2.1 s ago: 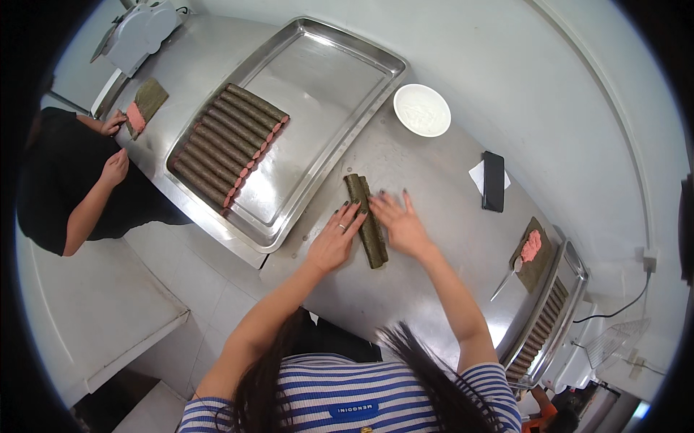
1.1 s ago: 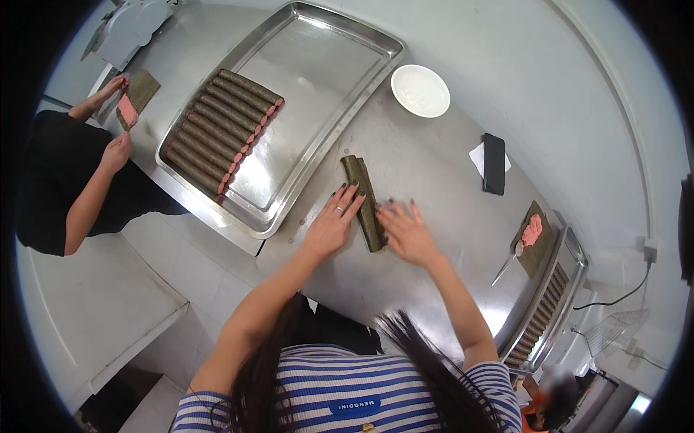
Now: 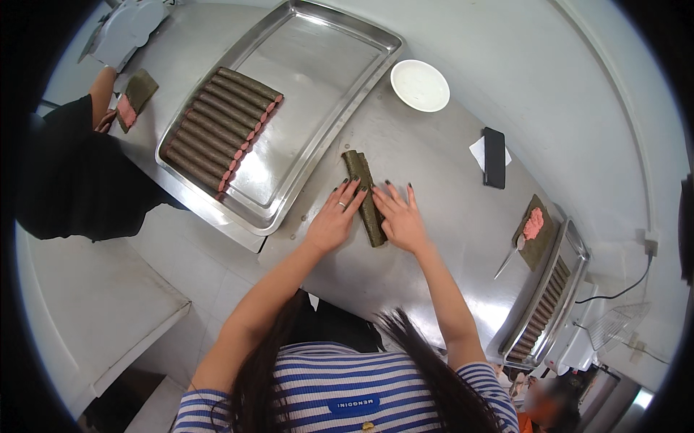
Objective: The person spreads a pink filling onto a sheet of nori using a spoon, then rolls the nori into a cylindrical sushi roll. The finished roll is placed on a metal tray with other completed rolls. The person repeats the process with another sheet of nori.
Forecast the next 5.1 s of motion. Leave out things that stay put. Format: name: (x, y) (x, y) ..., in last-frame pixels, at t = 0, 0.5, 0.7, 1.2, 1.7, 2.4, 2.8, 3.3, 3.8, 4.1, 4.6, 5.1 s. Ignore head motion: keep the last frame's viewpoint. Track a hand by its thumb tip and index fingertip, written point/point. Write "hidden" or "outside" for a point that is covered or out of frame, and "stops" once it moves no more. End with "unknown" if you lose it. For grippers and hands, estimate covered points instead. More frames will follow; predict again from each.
nori roll: (365, 198) (363, 191) (368, 204) (362, 243) (363, 244) (361, 238) (364, 240) (365, 243) (365, 246) (364, 245) (365, 242) (379, 246)
metal spoon: (512, 255) (512, 255) (512, 255) (512, 255) (512, 255) (512, 255) (512, 255) (513, 248) (451, 289) (435, 297) (447, 281) (314, 225)
left hand: (348, 213)/(363, 190) (344, 207)/(356, 183) (341, 215)/(354, 195) (334, 247)/(345, 233) (334, 241)/(344, 229) (335, 235)/(346, 224) (336, 231)/(347, 222) (366, 254)/(376, 242) (382, 264)/(391, 252) (388, 265)/(397, 254) (389, 267)/(400, 253) (382, 264)/(388, 245)
right hand: (386, 219)/(376, 196) (359, 199)/(369, 178) (365, 212)/(369, 193) (363, 258)/(359, 241) (382, 266)/(384, 256) (363, 249)/(367, 239) (393, 264)/(398, 257) (501, 243)/(508, 247) (446, 281)/(442, 275) (419, 283)/(426, 281) (447, 269)/(444, 262) (343, 200)/(347, 200)

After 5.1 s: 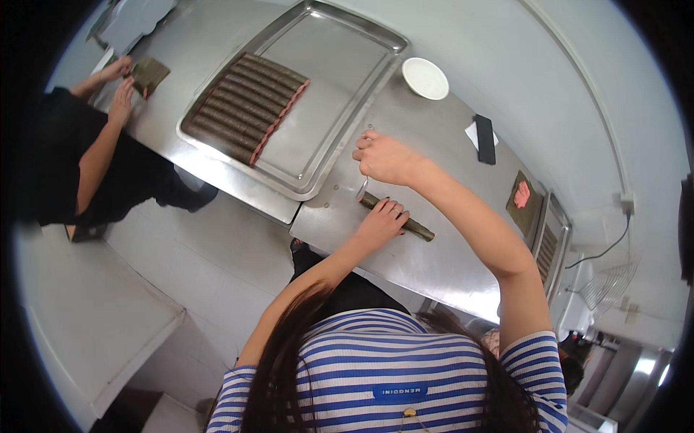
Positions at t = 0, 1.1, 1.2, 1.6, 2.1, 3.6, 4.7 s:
nori roll: (397, 216) (399, 219) (398, 220) (392, 217) (378, 214) (372, 270) (428, 266)
metal spoon: (365, 180) (369, 176) (383, 165) (486, 202) (514, 221) (511, 239) (511, 239)
left hand: (400, 233)/(405, 214) (398, 231)/(403, 214) (396, 231)/(403, 213) (377, 227)/(390, 205) (349, 214)/(363, 192) (343, 276)/(328, 265) (415, 274)/(416, 260)
right hand: (373, 168)/(376, 169) (372, 166)/(377, 167) (388, 157)/(389, 159) (482, 213)/(482, 199) (496, 224)/(500, 216) (392, 273)/(386, 269) (445, 274)/(440, 265)

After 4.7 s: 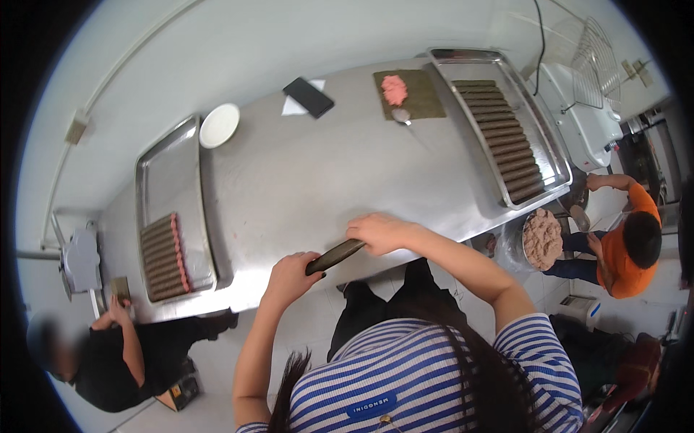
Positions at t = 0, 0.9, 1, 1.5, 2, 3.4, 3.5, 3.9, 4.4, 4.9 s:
nori roll: (338, 253) (461, 79) (457, 80) (450, 86) (451, 87) (458, 86) (458, 86) (457, 86) (465, 79) (465, 79)
left hand: (322, 273)/(319, 259) (448, 83)/(445, 76) (444, 84)/(441, 78) (434, 88)/(436, 83) (433, 85)/(439, 85) (448, 83)/(453, 84) (450, 84)/(454, 84) (445, 83)/(450, 85) (430, 84)/(441, 78) (408, 227)/(413, 205)
right hand: (369, 242)/(356, 239) (482, 81)/(473, 76) (479, 80)/(469, 77) (471, 86)/(461, 84) (467, 88)/(455, 85) (466, 88)/(457, 84) (465, 88)/(458, 86) (473, 86)/(475, 87) (507, 96)/(502, 93) (532, 201)/(524, 190)

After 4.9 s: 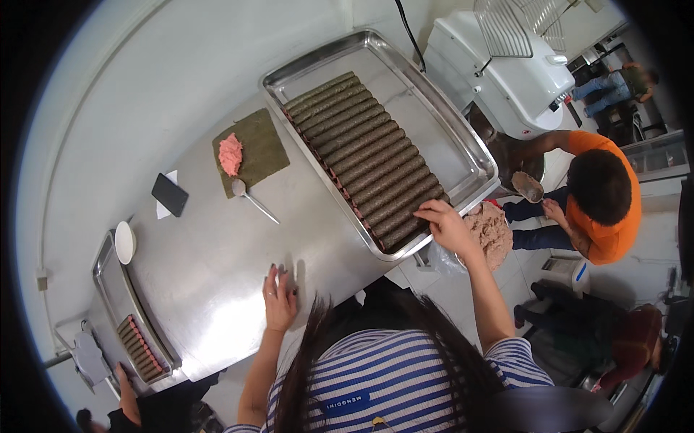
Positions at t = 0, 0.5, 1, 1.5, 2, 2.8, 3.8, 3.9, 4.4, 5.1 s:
metal spoon: (252, 199) (252, 199) (252, 199) (253, 189) (372, 61) (355, 64) (269, 182) stops
left hand: (290, 292)/(285, 273) (290, 290)/(281, 270) (293, 290)/(279, 275) (314, 356)/(301, 351) (305, 367)/(293, 361) (304, 363)/(291, 356) (297, 312)/(287, 299) (298, 309)/(288, 295) (304, 285)/(291, 271) (302, 284)/(290, 273)
right hand: (434, 224)/(419, 213) (408, 240)/(399, 230) (326, 232)/(319, 228) (250, 199)/(253, 194) (366, 66)/(370, 64) (357, 56)/(353, 54) (347, 209)/(334, 196) (370, 209)/(356, 199) (421, 219)/(405, 214) (407, 184)/(388, 175)

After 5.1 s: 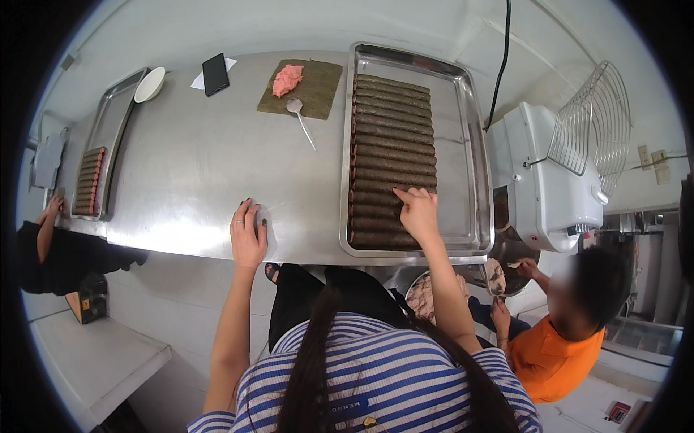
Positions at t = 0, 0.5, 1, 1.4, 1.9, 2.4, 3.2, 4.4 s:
left hand: (259, 224)/(257, 206) (261, 224)/(253, 203) (262, 224)/(254, 203) (263, 225)/(254, 203) (263, 226)/(255, 204) (264, 225)/(256, 205) (265, 230)/(258, 210) (250, 139)/(250, 133)
right hand: (408, 205)/(397, 186) (415, 179)/(404, 163) (417, 160)/(408, 144) (413, 145)/(403, 126) (414, 129)/(406, 110) (418, 112)/(408, 96) (395, 93)/(391, 79) (305, 136)/(312, 127)

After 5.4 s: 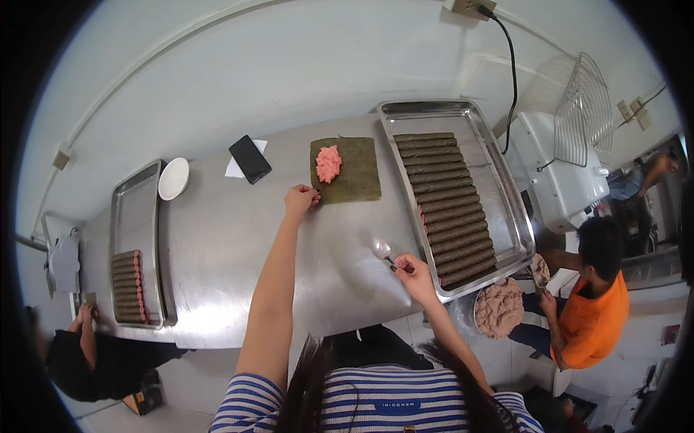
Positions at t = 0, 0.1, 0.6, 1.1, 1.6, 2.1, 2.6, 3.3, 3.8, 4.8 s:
metal spoon: (390, 261) (396, 260) (368, 266) (321, 295) (303, 297) (300, 293) (292, 274) (293, 259) (299, 261) (295, 278)
nori sheet with pink filling: (345, 169) (341, 180) (317, 287) (312, 290) (313, 288) (311, 288) (309, 290) (309, 291) (309, 290) hidden
left hand: (315, 191)/(314, 193) (308, 201)/(308, 202) (302, 326)/(301, 327) (300, 303)/(283, 270) (303, 304)/(284, 265) (303, 304)/(283, 265) (300, 306)/(279, 265) stops
right hand: (394, 270)/(395, 264) (398, 268)/(399, 262) (375, 273)/(368, 266) (344, 299)/(338, 288) (323, 306)/(325, 298) (333, 291)/(322, 281) (321, 265)/(308, 265) (316, 248)/(307, 250) (326, 250)/(313, 252) (321, 272)/(312, 269)

